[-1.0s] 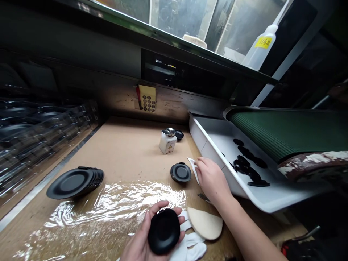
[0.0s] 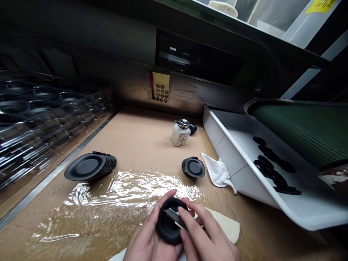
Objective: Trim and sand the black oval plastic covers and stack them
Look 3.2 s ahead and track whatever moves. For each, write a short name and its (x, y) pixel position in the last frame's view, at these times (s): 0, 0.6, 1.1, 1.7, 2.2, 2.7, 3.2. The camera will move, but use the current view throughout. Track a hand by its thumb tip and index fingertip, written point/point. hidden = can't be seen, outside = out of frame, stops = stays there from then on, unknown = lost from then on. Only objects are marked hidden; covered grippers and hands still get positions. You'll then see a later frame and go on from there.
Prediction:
silver and black utility knife: (179, 220) (174, 214) (176, 215) (176, 214) (176, 217) (176, 218) (175, 220)

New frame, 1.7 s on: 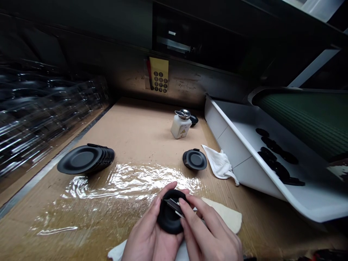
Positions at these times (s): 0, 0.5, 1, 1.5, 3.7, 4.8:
black oval plastic cover: (171, 212) (172, 211) (172, 211) (173, 212) hidden (183, 207)
silver and black utility knife: (177, 208) (177, 211) (176, 212) (176, 213) (248, 206) (248, 206)
beige half-round sanding pad: (225, 217) (225, 217) (225, 217) (225, 217) hidden (183, 228)

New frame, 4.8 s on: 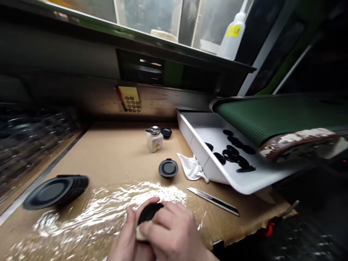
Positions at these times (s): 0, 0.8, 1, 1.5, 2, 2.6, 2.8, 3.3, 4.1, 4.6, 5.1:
black oval plastic cover: (150, 217) (144, 227) (146, 221) (144, 223) (140, 229) (146, 224) stops
beige half-round sanding pad: (141, 232) (150, 219) (138, 237) (140, 221) (147, 222) (155, 224) (153, 230) (158, 213) (152, 242) (151, 238) (178, 201)
right hand: (147, 234)/(145, 238) (156, 228)/(151, 213) (144, 241)/(140, 229) (145, 232)/(142, 220) (139, 213)/(136, 204) (167, 228)/(161, 219) (160, 235)/(153, 228) (167, 227)/(159, 217) (164, 241)/(158, 239) (158, 243)/(151, 239) (188, 205)/(180, 200)

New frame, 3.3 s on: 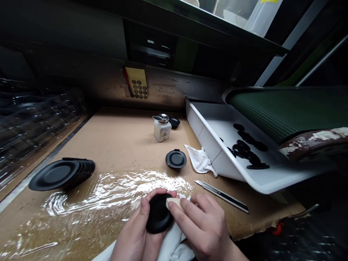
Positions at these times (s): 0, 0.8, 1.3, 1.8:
beige half-round sanding pad: (173, 204) (168, 233) (166, 228) (193, 193)
right hand: (182, 218)/(172, 207) (180, 233)/(172, 229) (172, 234)/(165, 228) (203, 198)/(193, 191)

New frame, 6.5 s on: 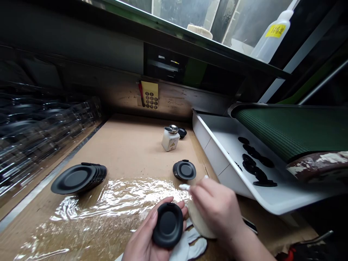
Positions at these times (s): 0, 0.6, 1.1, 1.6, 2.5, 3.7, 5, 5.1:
black oval plastic cover: (167, 225) (167, 224) (164, 225) (161, 222) (161, 221) (161, 221) (167, 226) (168, 225)
white wiping cloth: (186, 187) (195, 156) (206, 169) stops
silver and black utility knife: (249, 225) (249, 225) (217, 203) (200, 207) (162, 216) (160, 221) (235, 211) (235, 211)
beige half-round sanding pad: (199, 220) (199, 220) (199, 220) (199, 220) (199, 220) (199, 220) (176, 253) (178, 248)
left hand: (165, 211)/(170, 199) (161, 207)/(163, 195) (153, 205)/(165, 200) (154, 212)/(162, 195) (157, 213)/(163, 196) (155, 212)/(162, 196) (153, 207)/(171, 201) (155, 207)/(171, 201)
right hand: (194, 190)/(196, 198) (196, 158)/(196, 157) (220, 203)/(217, 200) unknown

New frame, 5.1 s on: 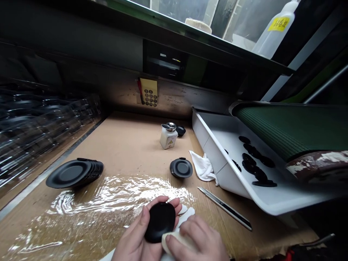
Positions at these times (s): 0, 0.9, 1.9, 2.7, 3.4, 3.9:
beige half-round sanding pad: (167, 245) (189, 205) (159, 208) (162, 219) (171, 210) (176, 194)

